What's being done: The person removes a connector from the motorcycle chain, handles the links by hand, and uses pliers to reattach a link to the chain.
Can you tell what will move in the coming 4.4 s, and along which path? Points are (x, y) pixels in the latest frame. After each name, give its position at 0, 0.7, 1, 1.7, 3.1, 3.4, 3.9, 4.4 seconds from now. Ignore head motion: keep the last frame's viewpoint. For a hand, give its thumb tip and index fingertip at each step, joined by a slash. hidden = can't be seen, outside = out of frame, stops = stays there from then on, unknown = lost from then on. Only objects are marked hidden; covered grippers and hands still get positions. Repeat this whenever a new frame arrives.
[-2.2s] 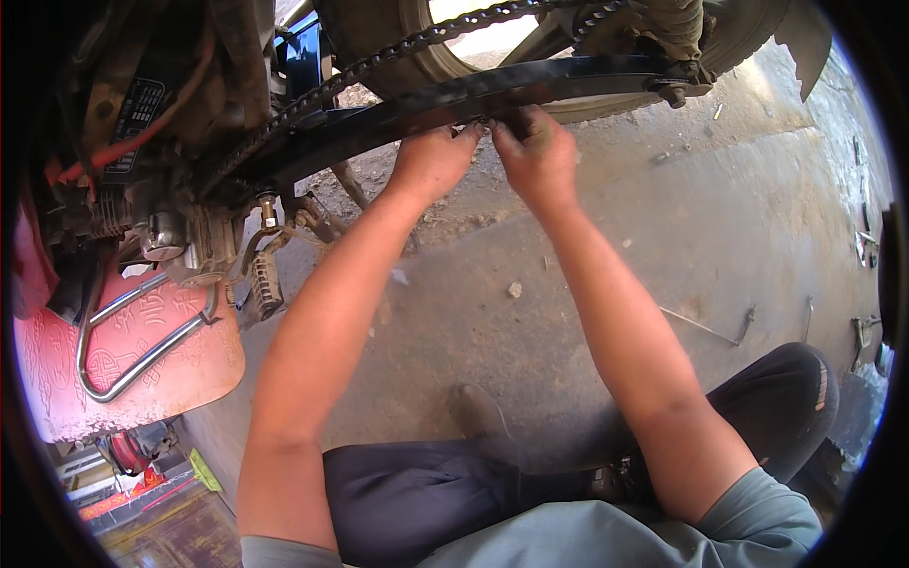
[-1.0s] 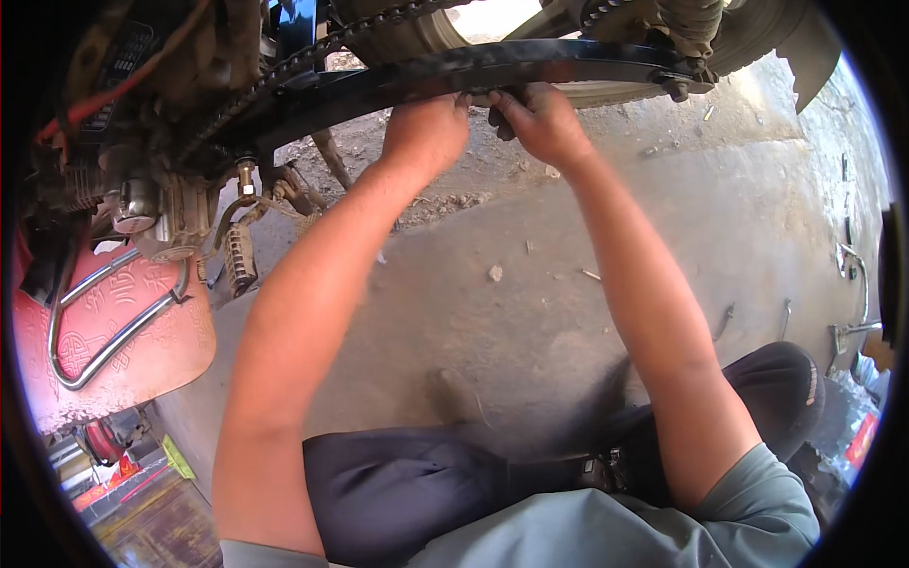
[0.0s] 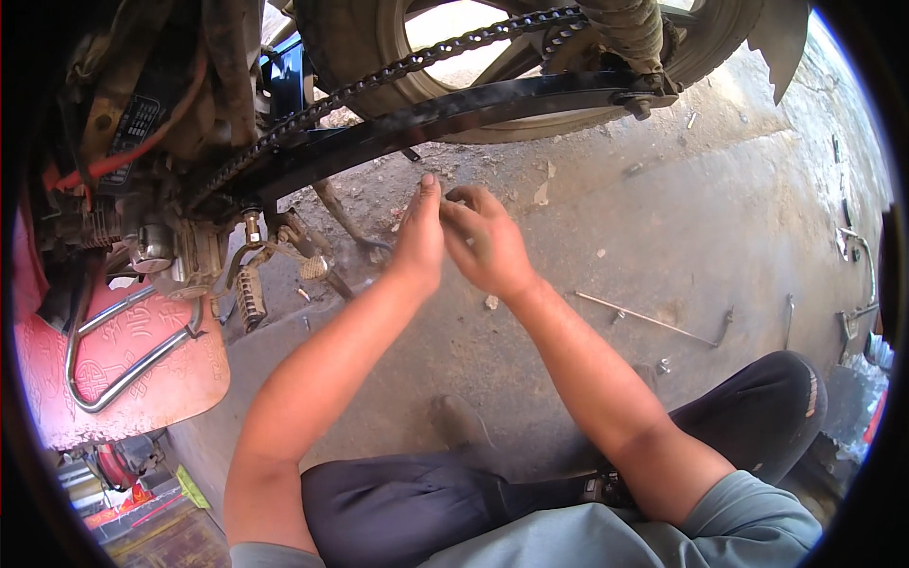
motorcycle drive chain: (384, 75) (384, 75) (384, 75) (384, 75) (376, 71) (373, 71) (384, 70) (425, 70)
small metal chain connector link: (464, 154) (464, 176) (464, 186) (465, 173) (463, 142) (461, 140) hidden hidden
left hand: (425, 178)/(447, 182) (459, 189)/(464, 194) (460, 185)/(458, 181) (463, 178)/(466, 186) (447, 138)/(437, 124) (451, 139)/(435, 127) (457, 137)/(437, 128) (443, 147)/(432, 132)
right hand: (450, 227)/(442, 204) (479, 187)/(479, 187) (474, 184)/(471, 183) (470, 174)/(468, 170) (476, 146)/(479, 139) (474, 145)/(477, 138) (490, 164)/(481, 161) (498, 183)/(495, 175)

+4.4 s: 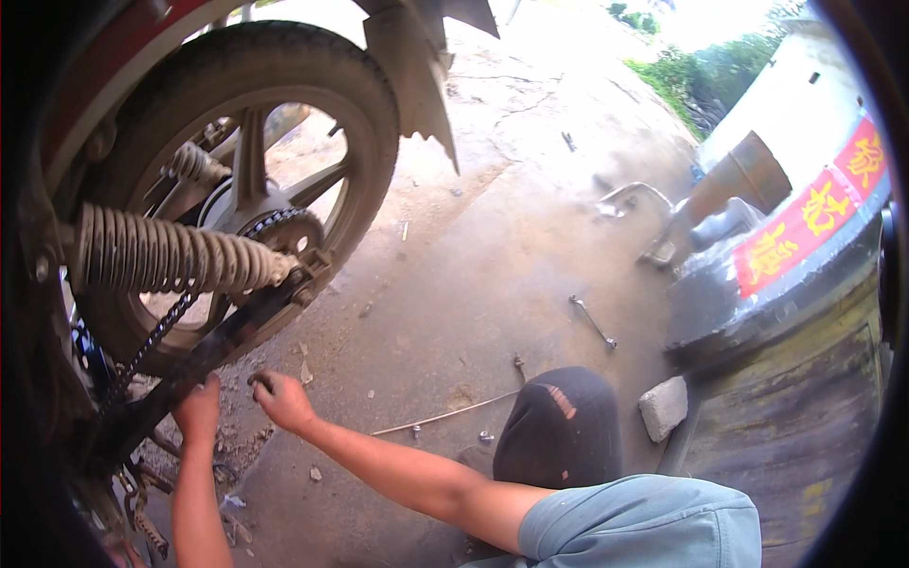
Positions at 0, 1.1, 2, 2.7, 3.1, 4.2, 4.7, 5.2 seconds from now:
green-handled long-nose pliers: hidden (568, 141) (568, 141) (568, 141) (568, 141) (578, 186) (620, 323) (517, 408)
motorcycle drive chain: (173, 315) (140, 354) hidden hidden hidden hidden hidden (129, 370)
left hand: (210, 373)/(199, 362) (194, 382)/(183, 370) (378, 312)/(364, 313) (460, 207)/(455, 216) (528, 205)/(516, 218) (630, 122)/(621, 133) (738, 271)/(718, 274) outside/(505, 566)
right hand: (260, 384)/(257, 378) (387, 361)/(385, 357) (631, 428)/(620, 437) (672, 261)/(670, 271) (578, 158)/(582, 166) (619, 101)/(608, 110) (762, 236)/(757, 251) (578, 450)/(548, 469)

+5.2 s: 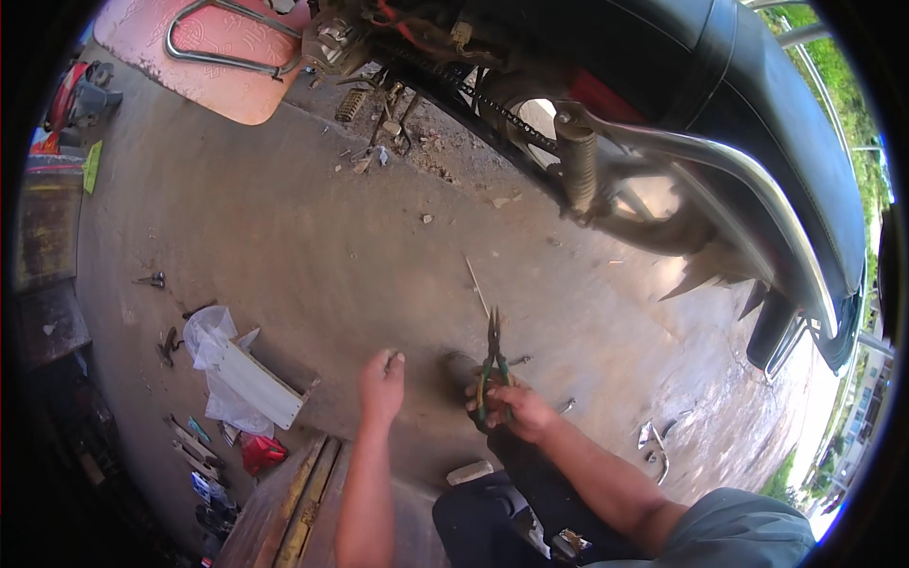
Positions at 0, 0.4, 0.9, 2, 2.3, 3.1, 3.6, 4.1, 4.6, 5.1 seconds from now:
green-handled long-nose pliers: (493, 364) (494, 304) (463, 196) (468, 182) (468, 181) (476, 185) (478, 187) (463, 183) (363, 231) (338, 219)
motorcycle drive chain: (490, 105) (490, 105) hidden (490, 79) (491, 80) (495, 80) (497, 78) (497, 77) (517, 102) (501, 102)
left hand: (402, 357)/(400, 359) (459, 234)/(456, 230) (465, 147)/(478, 142) (491, 145)/(502, 136) (492, 147)/(503, 136) (492, 148)/(501, 134) (489, 147)/(500, 132) (483, 143)/(497, 129) (482, 143)/(492, 132) (478, 131)/(486, 120)
right hand: (493, 393)/(476, 378) (486, 317)/(473, 298) (442, 205)/(445, 191) (458, 204)/(454, 176) (457, 202)/(452, 176) (468, 210)/(457, 184) (471, 210)/(462, 188) (447, 201)/(443, 190) (367, 236)/(379, 220) (573, 249)/(566, 240)

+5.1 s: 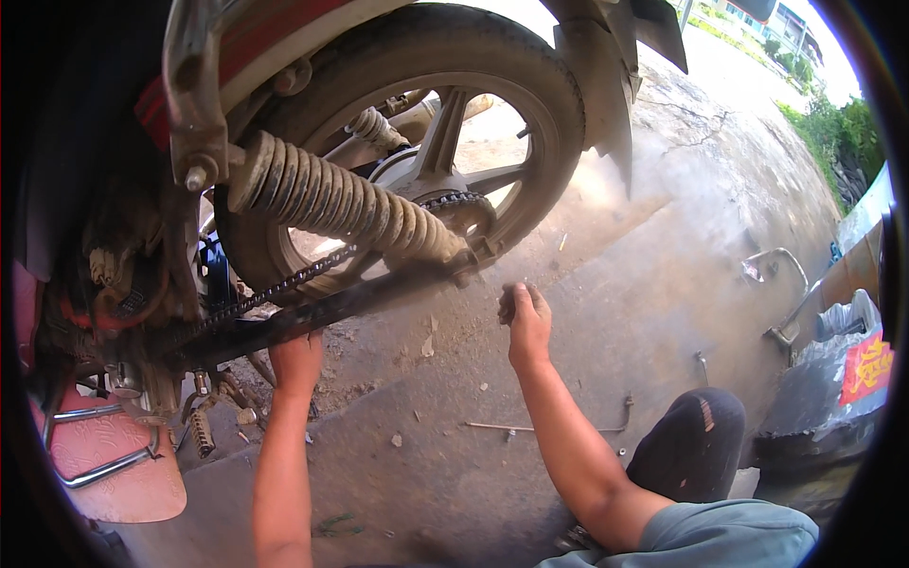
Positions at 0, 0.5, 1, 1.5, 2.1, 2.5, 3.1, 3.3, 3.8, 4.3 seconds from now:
motorcycle drive chain: (298, 278) (269, 293) (269, 293) (285, 286) (301, 277) stops
left hand: (317, 324)/(309, 308) (306, 388)/(286, 370) (313, 341)/(313, 339) (310, 318)/(316, 309) (359, 389)/(365, 389) (420, 421)/(425, 427) (455, 411)/(459, 417) (453, 428)/(456, 434) (464, 430)/(468, 438) (435, 426)/(430, 428)
right hand: (518, 286)/(503, 290) (496, 240)/(492, 247) (495, 238)/(489, 248) (510, 240)/(499, 251) (526, 274)/(517, 278) (535, 195)/(537, 202) (459, 284)/(472, 282) (458, 282)/(470, 283) (488, 381)/(491, 359) (528, 487)/(516, 469)

